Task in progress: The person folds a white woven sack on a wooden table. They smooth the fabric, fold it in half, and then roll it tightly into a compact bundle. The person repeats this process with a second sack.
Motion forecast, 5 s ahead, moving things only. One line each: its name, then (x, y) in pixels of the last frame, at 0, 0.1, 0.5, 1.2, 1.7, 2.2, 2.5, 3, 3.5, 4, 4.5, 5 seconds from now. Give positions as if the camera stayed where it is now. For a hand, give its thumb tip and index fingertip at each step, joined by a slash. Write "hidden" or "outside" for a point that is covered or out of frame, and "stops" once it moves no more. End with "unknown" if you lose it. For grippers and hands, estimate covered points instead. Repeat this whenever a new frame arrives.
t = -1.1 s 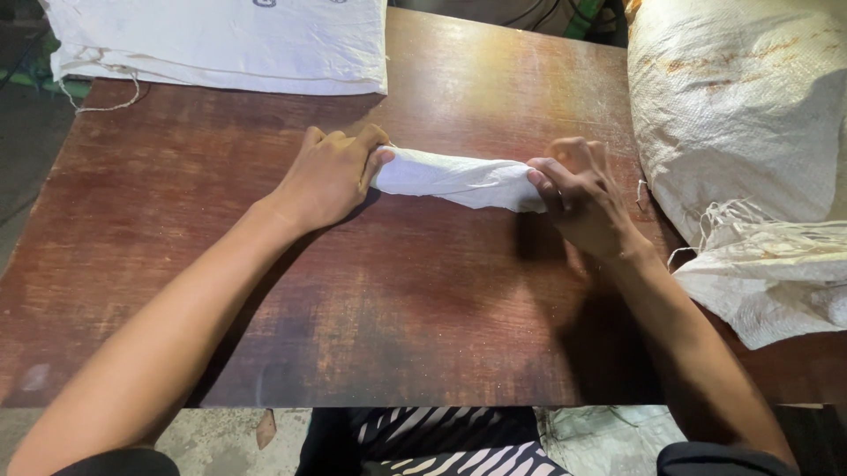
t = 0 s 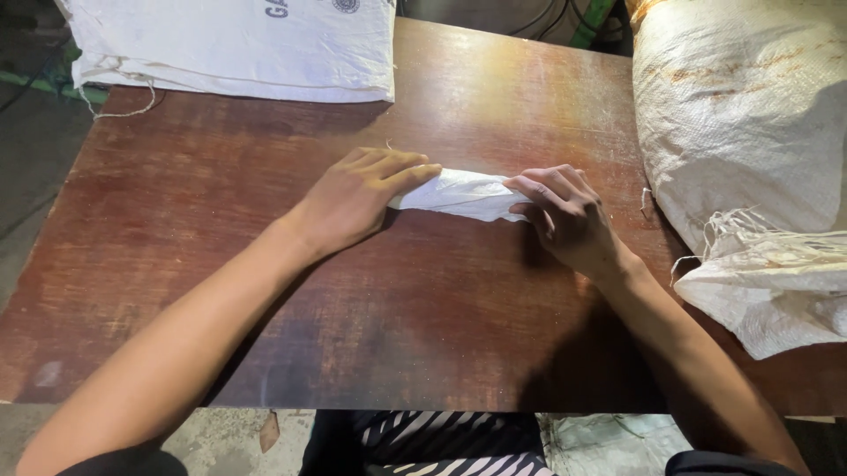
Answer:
rolled white woven sack: (462, 193) (462, 193) (464, 193) (475, 221) (474, 220) (467, 213) (467, 211) (471, 207) (471, 206) (473, 207) (481, 223) (480, 223)
left hand: (396, 187)/(429, 161) (404, 198)/(431, 164) (418, 210)/(430, 162) (426, 238)/(454, 184) (426, 233)/(468, 191) (423, 221)/(471, 200) (424, 220)/(469, 195) (434, 230)/(466, 183) (435, 227)/(469, 183) (429, 211)/(476, 204) (432, 225)/(484, 221) (429, 222)/(482, 221)
right hand: (510, 208)/(509, 180) (512, 208)/(510, 181) (510, 209)/(512, 179) (514, 210)/(513, 199) (515, 227)/(516, 196) (511, 225)/(502, 196) (512, 220)/(507, 202) (511, 214)/(515, 166) (508, 212)/(509, 183) (514, 211)/(513, 186) (525, 218)/(520, 213) (523, 215)/(526, 212)

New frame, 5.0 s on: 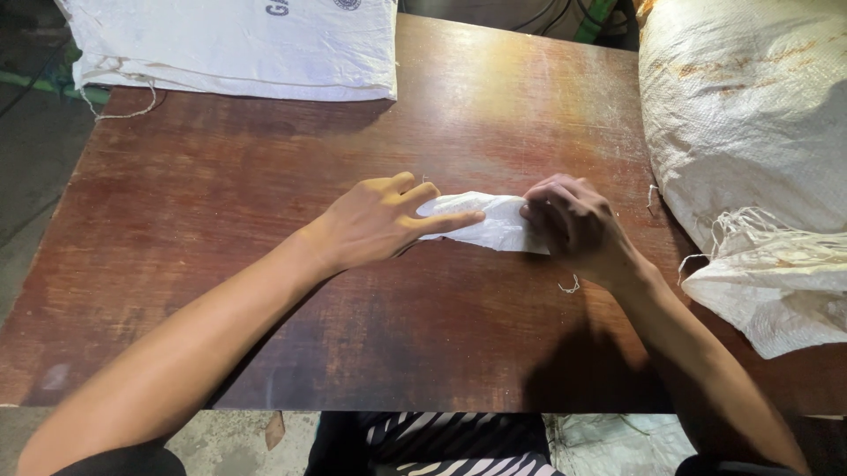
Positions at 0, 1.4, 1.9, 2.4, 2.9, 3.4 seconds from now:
left hand: (430, 221)/(483, 221) (435, 230)/(485, 220) (427, 221)/(483, 201) (445, 244)/(473, 194) (441, 252)/(454, 195) (440, 250)/(448, 195)
right hand: (525, 214)/(528, 211) (520, 231)/(517, 205) (527, 209)/(530, 207) (508, 249)/(507, 193) (509, 251)/(509, 207) (497, 262)/(503, 196)

